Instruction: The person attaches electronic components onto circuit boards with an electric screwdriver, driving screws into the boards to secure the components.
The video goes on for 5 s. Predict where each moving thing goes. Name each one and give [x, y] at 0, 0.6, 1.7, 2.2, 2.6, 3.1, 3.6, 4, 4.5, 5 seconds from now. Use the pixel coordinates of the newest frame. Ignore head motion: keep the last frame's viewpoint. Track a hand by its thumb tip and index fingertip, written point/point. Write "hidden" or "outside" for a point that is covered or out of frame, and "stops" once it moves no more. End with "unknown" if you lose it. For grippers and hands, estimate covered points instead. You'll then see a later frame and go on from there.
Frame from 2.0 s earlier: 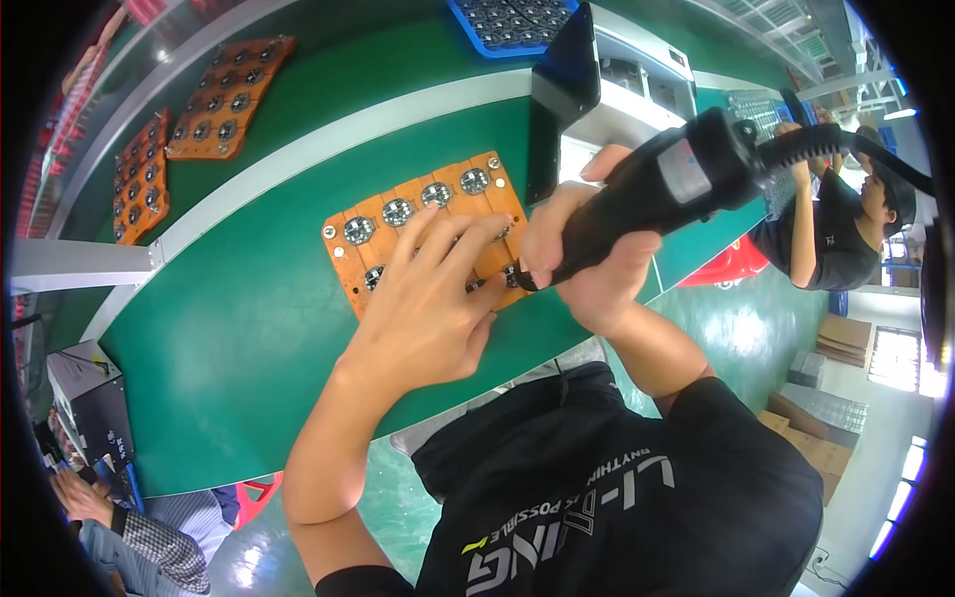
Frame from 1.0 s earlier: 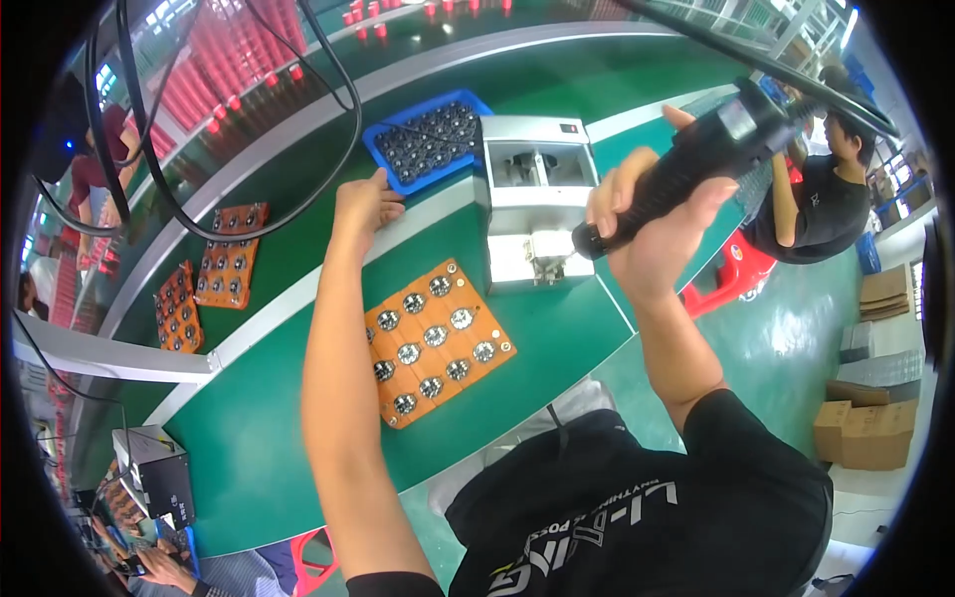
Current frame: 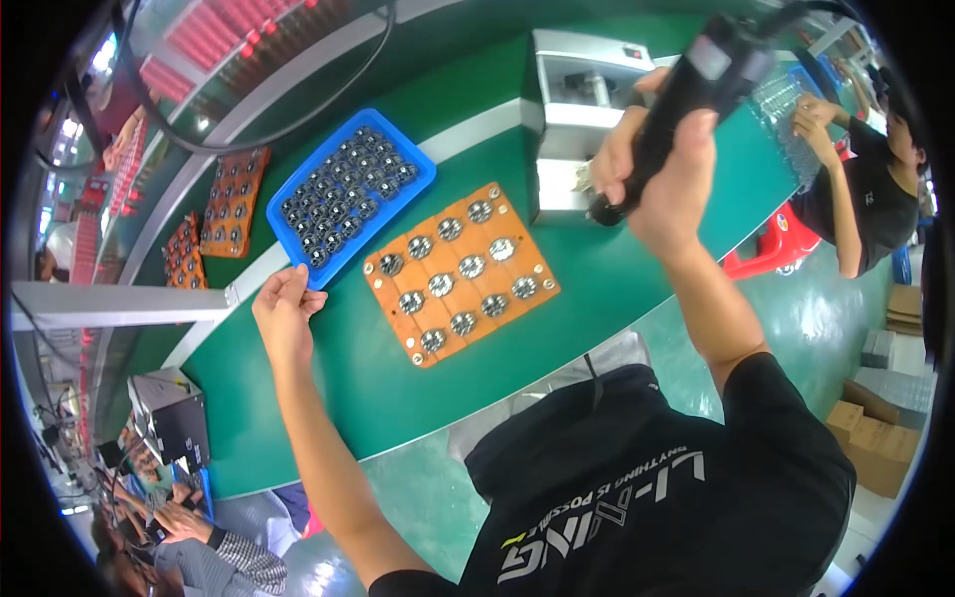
black electric screwdriver: [683, 112] [541, 178] [473, 170] [681, 100] [652, 99] [489, 193] [462, 201] [413, 185] [673, 93] [576, 128]
blue plastic tray of round components: [349, 194] [294, 268] stops
left hand: [299, 264]/[304, 270] [268, 370]/[258, 373] [479, 316]/[470, 290] [466, 317]/[459, 298] [461, 319]/[460, 301] [459, 319]/[464, 300] [458, 321]/[462, 300] [456, 316]/[409, 297] [463, 315]/[428, 291] [465, 314]/[442, 296]
right hand: [718, 113]/[635, 82] [563, 218]/[493, 158] [436, 213]/[442, 179] [767, 122]/[649, 33] [744, 125]/[669, 74] [518, 225]/[449, 170] [448, 253]/[428, 196] [387, 239]/[387, 202] [750, 76]/[659, 58] [672, 145]/[532, 94]

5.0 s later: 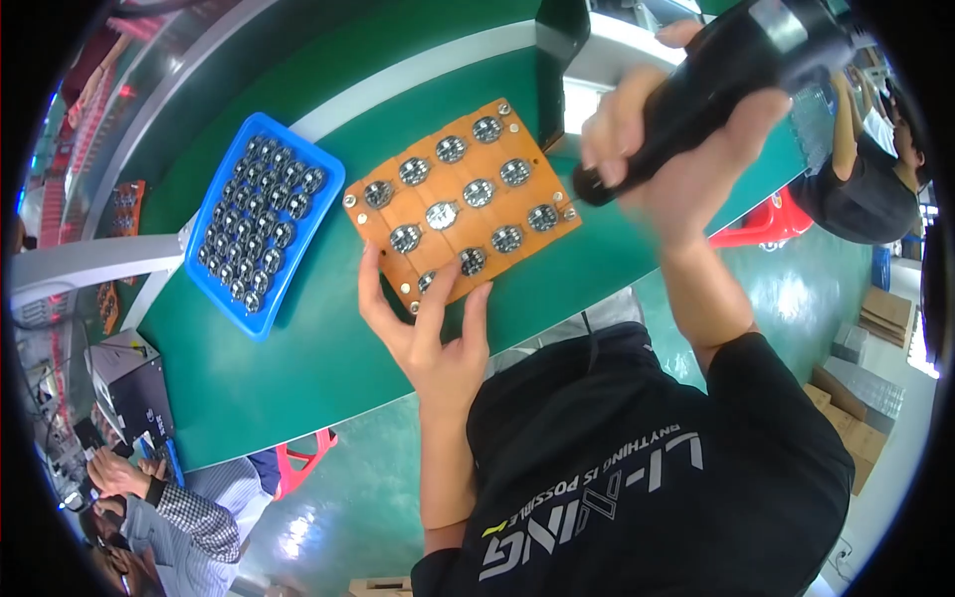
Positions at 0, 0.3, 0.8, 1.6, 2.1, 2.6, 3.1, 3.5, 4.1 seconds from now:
black electric screwdriver: [709, 87] [604, 152] [569, 176] [788, 115] [738, 75] [559, 130] [427, 165] [590, 89] [768, 69]
left hand: [483, 287]/[459, 265] [471, 280]/[466, 267] [471, 281]/[469, 266] [480, 279]/[466, 267] [483, 284]/[464, 266] [487, 280]/[461, 263] [478, 286]/[443, 261] [444, 290]/[441, 281] [440, 289]/[439, 282]
right hand: [809, 143]/[659, 29] [664, 234]/[508, 95] [560, 283]/[483, 138] [855, 180]/[725, 59] [829, 153]/[789, 78] [622, 220]/[474, 109] [453, 260]/[389, 163] [633, 144]/[503, 71] [842, 149]/[799, 76]

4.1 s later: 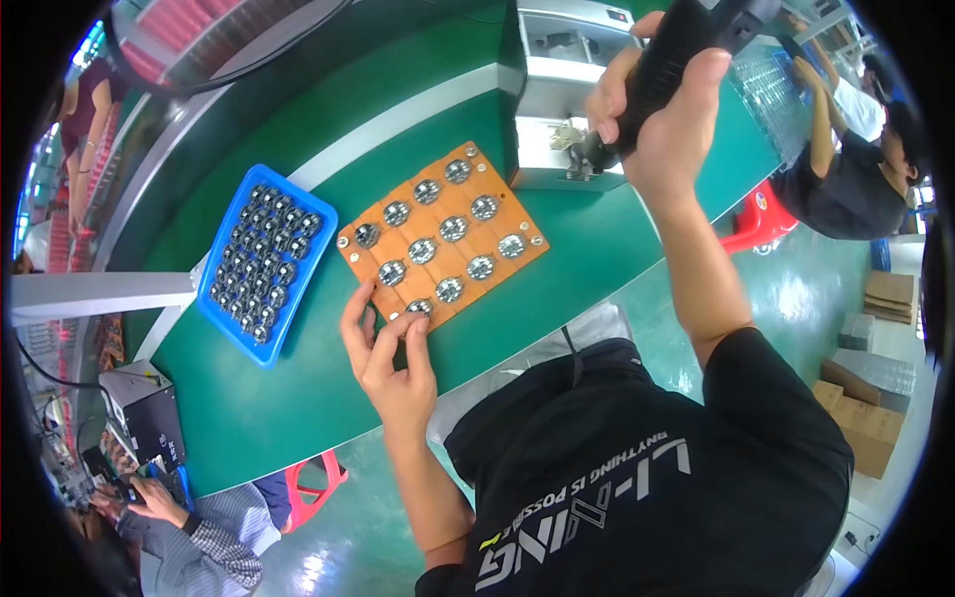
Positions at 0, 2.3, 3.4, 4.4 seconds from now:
black electric screwdriver: [668, 67] [722, 55] [719, 63] [439, 180]
left hand: [417, 320]/[416, 313] [443, 316]/[428, 301] [434, 334]/[414, 294] [430, 335]/[419, 296]
right hand: [766, 120]/[691, 62] [800, 117]/[753, 47] [766, 81]/[675, 30] [457, 217]/[391, 184]

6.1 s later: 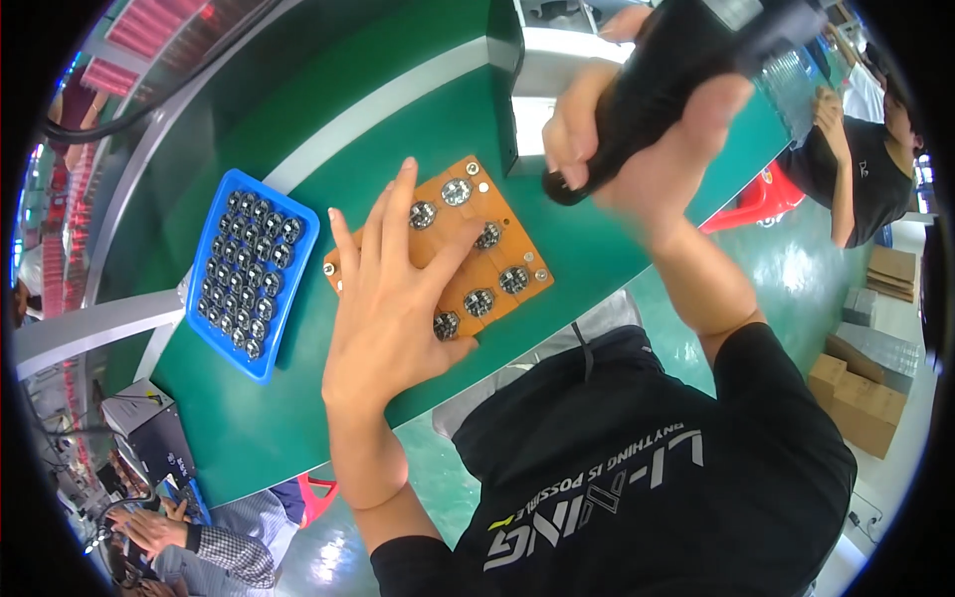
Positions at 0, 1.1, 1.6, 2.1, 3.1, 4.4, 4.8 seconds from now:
black electric screwdriver: [671, 82] [508, 87] [770, 79] [714, 55] [514, 98] [559, 128] [512, 153]
left hand: [458, 339]/[479, 229] [464, 333]/[484, 246] [469, 339]/[484, 256] [470, 294]/[472, 248] [418, 269]/[437, 242] [421, 308]/[440, 269] [422, 312]/[443, 270]
right hand: [775, 91]/[597, 32] [479, 145]/[442, 101] [872, 126]/outside [824, 160]/[776, 48] [485, 161]/[449, 109] [665, 232]/[454, 77] [540, 253]/[434, 116]

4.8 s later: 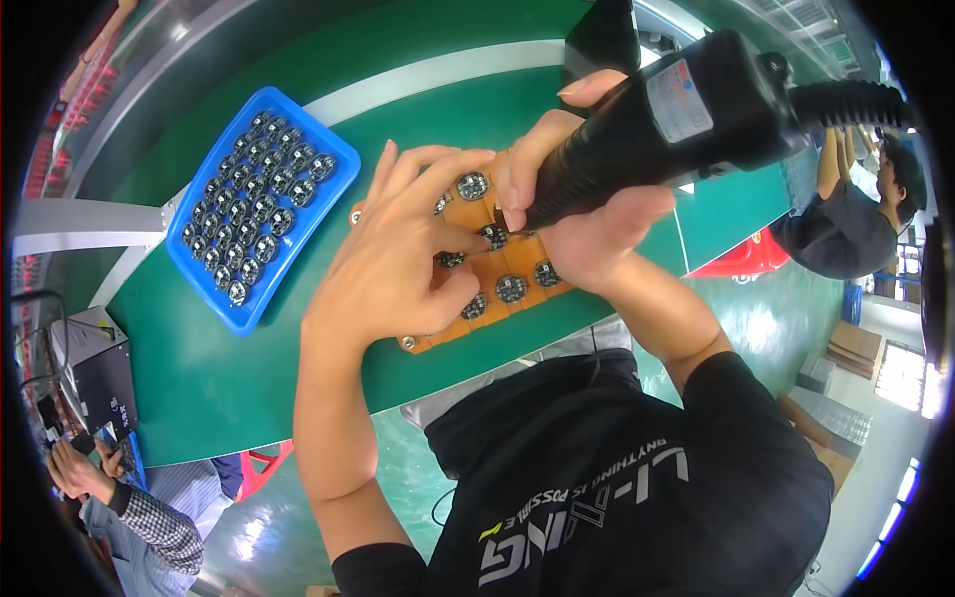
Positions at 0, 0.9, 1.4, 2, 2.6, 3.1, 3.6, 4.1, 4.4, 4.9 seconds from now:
black electric screwdriver: [649, 134] [821, 136] [754, 121] [619, 117] [584, 108] [797, 126] [794, 122] [652, 126] [595, 128] [544, 133]
left hand: [450, 283]/[477, 245] [443, 274]/[469, 244] [442, 273]/[467, 244] [446, 278]/[468, 247] [398, 230]/[418, 212] [396, 238]/[417, 224] [397, 246]/[417, 228] [410, 285]/[433, 253] [421, 297]/[437, 260] [415, 295]/[443, 257]
right hand: [688, 215]/[551, 84] [877, 200]/[750, 100] [836, 170]/[693, 55] [664, 180]/[524, 97] [588, 168]/[492, 96] [859, 159]/[778, 69] [846, 155]/[772, 76] [730, 207]/[550, 78] [606, 218]/[489, 89] [517, 239]/[458, 106]

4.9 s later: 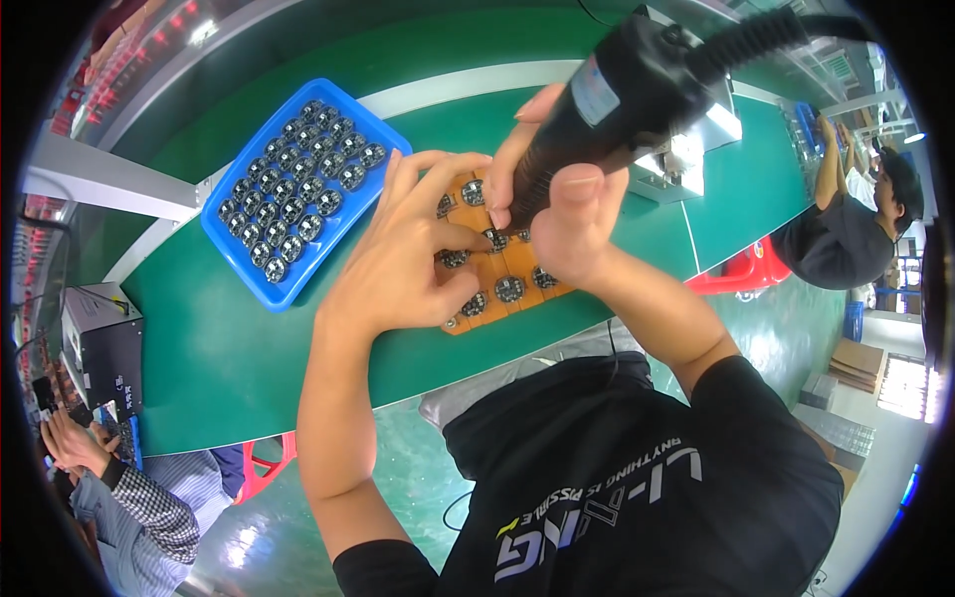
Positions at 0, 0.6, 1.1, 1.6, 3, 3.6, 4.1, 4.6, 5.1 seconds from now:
black electric screwdriver: [597, 119] [621, 97] [790, 136] [706, 132] [518, 106] [806, 144] [755, 126] [588, 127] [542, 142]
left hand: [457, 275]/[484, 242] [461, 279]/[483, 245] [451, 274]/[476, 247] [439, 275]/[470, 242] [424, 226]/[444, 190] [428, 250]/[456, 171] [428, 250]/[454, 164] [431, 244]/[452, 153] [434, 244]/[448, 157]
right hand: [589, 181]/[521, 101] [664, 121]/[557, 58] [829, 163]/[773, 92] [771, 183]/[627, 79] [476, 158]/[452, 111] [851, 183]/[785, 84] [814, 157]/[730, 75] [621, 208]/[499, 89] [540, 239]/[472, 106]

